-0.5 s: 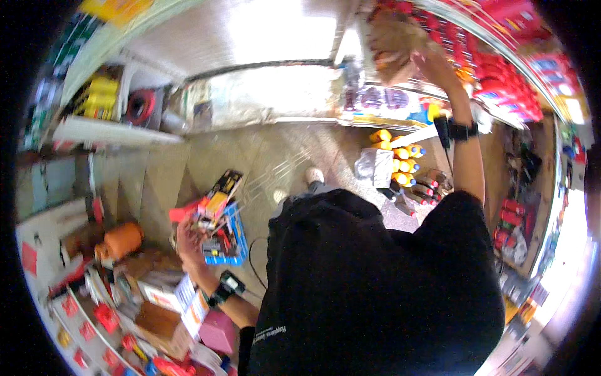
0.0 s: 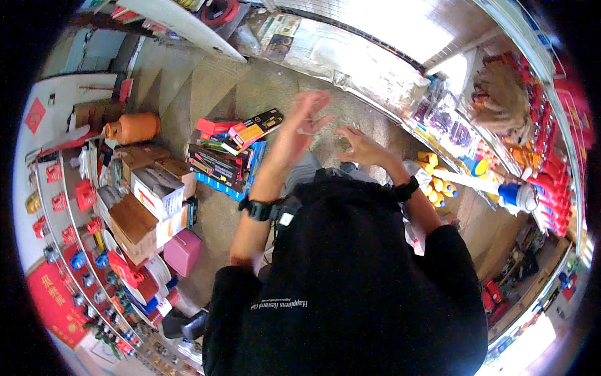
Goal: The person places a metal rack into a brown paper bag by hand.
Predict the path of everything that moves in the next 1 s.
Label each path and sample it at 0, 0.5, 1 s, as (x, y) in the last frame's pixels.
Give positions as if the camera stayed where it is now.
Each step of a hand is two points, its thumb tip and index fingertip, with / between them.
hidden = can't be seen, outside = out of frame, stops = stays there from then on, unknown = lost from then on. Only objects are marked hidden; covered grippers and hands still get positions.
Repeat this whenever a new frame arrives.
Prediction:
metal wire rack: (331, 132) (296, 108) (262, 99)
left hand: (304, 101)/(320, 95) (262, 100)/(261, 94) (219, 101)/(222, 90)
right hand: (337, 158)/(336, 132) (322, 117)/(321, 116) (293, 109)/(292, 104)

